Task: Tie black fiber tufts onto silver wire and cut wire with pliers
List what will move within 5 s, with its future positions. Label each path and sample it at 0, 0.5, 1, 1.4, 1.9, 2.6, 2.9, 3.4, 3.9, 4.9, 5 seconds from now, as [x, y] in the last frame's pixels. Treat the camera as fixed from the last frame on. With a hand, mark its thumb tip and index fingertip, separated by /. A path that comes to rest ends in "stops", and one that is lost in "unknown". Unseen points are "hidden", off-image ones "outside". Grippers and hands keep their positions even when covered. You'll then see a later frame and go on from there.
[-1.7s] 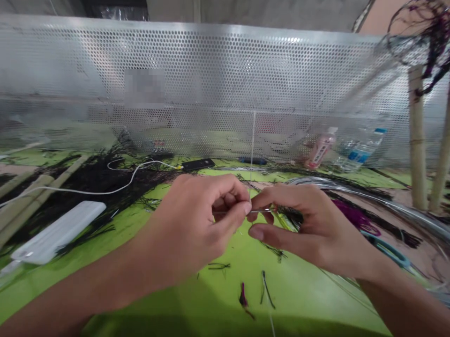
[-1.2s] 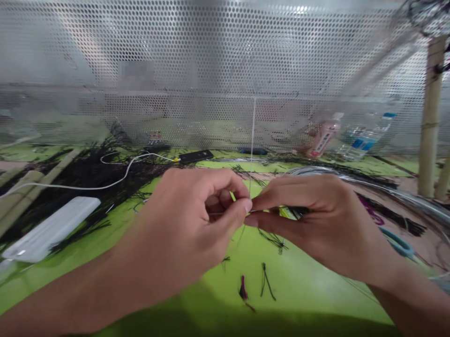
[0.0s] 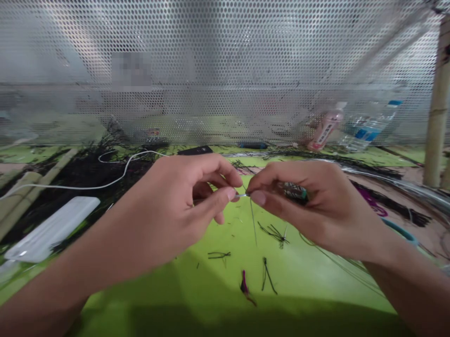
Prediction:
thin silver wire piece: [243, 196] [246, 192] [244, 191] [246, 193] [244, 189] [243, 189] [240, 181] [251, 188] [247, 191] [250, 189] [249, 188]
left hand: [235, 192]/[240, 188] [242, 196]/[245, 199] [237, 191]/[230, 210] [237, 193]/[226, 215] [237, 192]/[233, 212] [238, 192]/[228, 215] [237, 186]/[233, 203] [228, 191]/[232, 203] [242, 195]/[236, 213] [240, 191]/[239, 203] [241, 189]/[240, 202]
right hand: [251, 197]/[252, 206] [251, 196]/[253, 205] [248, 194]/[245, 198] [251, 191]/[251, 199] [250, 189]/[254, 199] [248, 194]/[238, 187] [251, 189]/[238, 190] [253, 204]/[253, 197] [255, 188]/[256, 200] [253, 198]/[250, 191] [255, 190]/[251, 190]

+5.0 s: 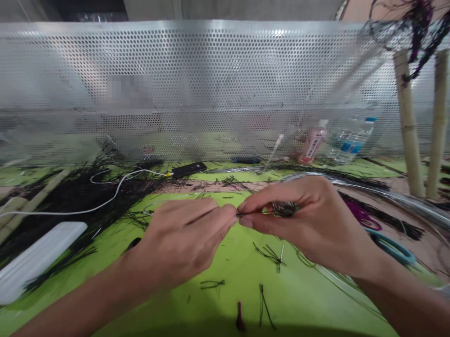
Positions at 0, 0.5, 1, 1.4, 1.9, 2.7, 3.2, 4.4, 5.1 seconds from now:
thin silver wire piece: [238, 215] [241, 217] [243, 221] [241, 224] [241, 235] [242, 221] [236, 211] [242, 224] [247, 221]
left hand: [230, 217]/[229, 230] [226, 230]/[234, 216] [228, 222]/[233, 230] [230, 224]/[222, 245] [239, 233]/[228, 261] [237, 225]/[227, 245] [232, 210]/[224, 235] [237, 227]/[220, 258] [242, 227]/[236, 236]
right hand: [243, 217]/[238, 218] [247, 229]/[242, 226] [248, 221]/[253, 234] [245, 224]/[245, 232] [247, 231]/[249, 245] [246, 225]/[235, 227] [249, 216]/[240, 228] [252, 233]/[274, 253] [253, 234]/[243, 228]

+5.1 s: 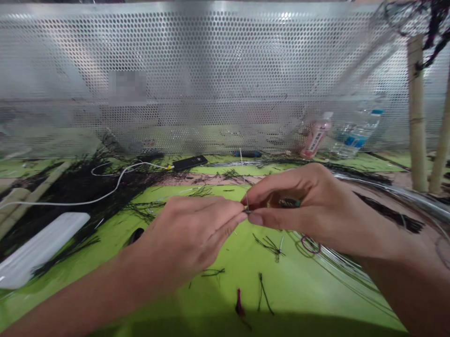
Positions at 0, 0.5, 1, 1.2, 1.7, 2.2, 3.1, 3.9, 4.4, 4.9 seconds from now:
thin silver wire piece: [247, 211] [247, 215] [238, 206] [241, 206] [242, 214] [241, 213] [236, 203] [232, 212] [235, 218] [234, 210]
left hand: [242, 216]/[235, 225] [241, 217]/[231, 232] [235, 209]/[228, 226] [229, 207]/[233, 214] [229, 219]/[222, 242] [235, 209]/[235, 214] [227, 207]/[232, 206] [224, 210]/[232, 204] [230, 215]/[237, 222] [227, 209]/[235, 211]
right hand: [253, 224]/[243, 217] [249, 228]/[246, 222] [254, 216]/[240, 229] [249, 204]/[240, 208] [240, 236]/[248, 232] [243, 224]/[246, 226] [250, 202]/[244, 208] [244, 213]/[244, 224] [232, 219]/[244, 234] [233, 219]/[245, 228]

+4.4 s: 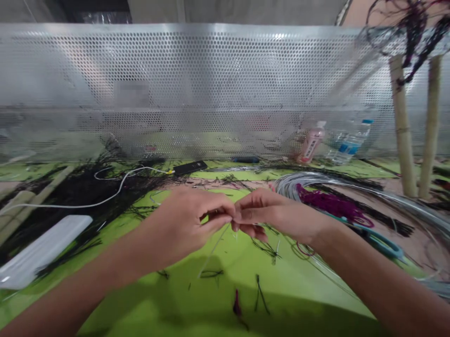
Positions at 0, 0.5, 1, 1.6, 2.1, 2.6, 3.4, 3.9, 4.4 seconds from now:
thin silver wire piece: [233, 219] [233, 211] [235, 211] [247, 193] [236, 207] [236, 208] [234, 210] [230, 214] [237, 206]
left hand: [229, 216]/[235, 222] [226, 210]/[234, 212] [233, 210]/[233, 213] [228, 209]/[242, 202] [222, 204]/[241, 196] [231, 207]/[239, 199] [238, 213]/[229, 210] [233, 218]/[223, 231] [230, 209]/[241, 203]
right hand: [231, 220]/[242, 233] [231, 219]/[242, 227] [231, 220]/[241, 228] [238, 215]/[250, 225] [235, 215]/[248, 225] [236, 216]/[242, 225] [235, 219]/[238, 224] [231, 220]/[234, 233] [235, 218]/[244, 227]

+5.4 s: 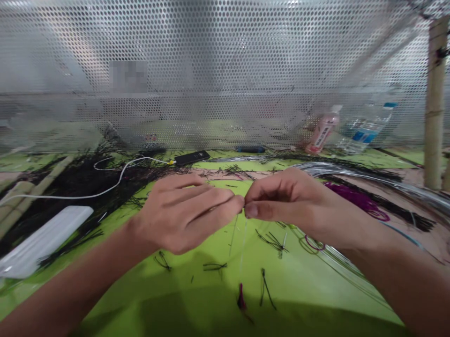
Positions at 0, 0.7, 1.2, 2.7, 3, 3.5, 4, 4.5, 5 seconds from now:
thin silver wire piece: [244, 205] [240, 214] [241, 206] [238, 205] [241, 199] [237, 203] stops
left hand: [229, 206]/[243, 209] [242, 217]/[229, 226] [229, 214]/[232, 215] [233, 205]/[235, 199] [243, 203]/[239, 201] [233, 203]/[231, 208] [235, 201]/[232, 213] [228, 205]/[227, 226] [230, 203]/[227, 223]
right hand: [241, 216]/[253, 224] [237, 225]/[245, 233] [242, 217]/[252, 228] [237, 212]/[244, 221] [243, 210]/[250, 219] [240, 213]/[245, 226] [237, 213]/[244, 223] [237, 209]/[238, 222] [234, 208]/[246, 220]

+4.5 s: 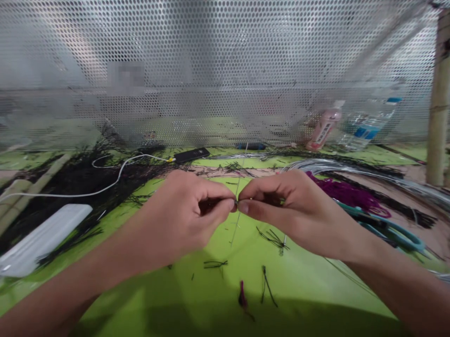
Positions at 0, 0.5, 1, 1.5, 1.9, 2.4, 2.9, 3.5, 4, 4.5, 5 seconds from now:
thin silver wire piece: [237, 203] [238, 200] [242, 201] [246, 197] [245, 200] [240, 192] [245, 192] [251, 206] [248, 202] [246, 199] [243, 201]
left hand: [229, 203]/[228, 225] [231, 201]/[228, 221] [233, 196]/[221, 221] [238, 194]/[229, 212] [243, 202]/[230, 228] [239, 193]/[220, 218] [237, 191]/[229, 209] [242, 206]/[229, 226] [244, 202]/[216, 228] [243, 202]/[234, 218] [240, 202]/[218, 234]
right hand: [238, 207]/[240, 220] [235, 206]/[248, 218] [249, 200]/[251, 215] [246, 199]/[250, 210] [246, 213]/[229, 212] [247, 197]/[232, 195] [253, 195]/[242, 197] [249, 215]/[253, 222] [258, 212]/[267, 227] [250, 216]/[257, 236] [248, 214]/[232, 200]

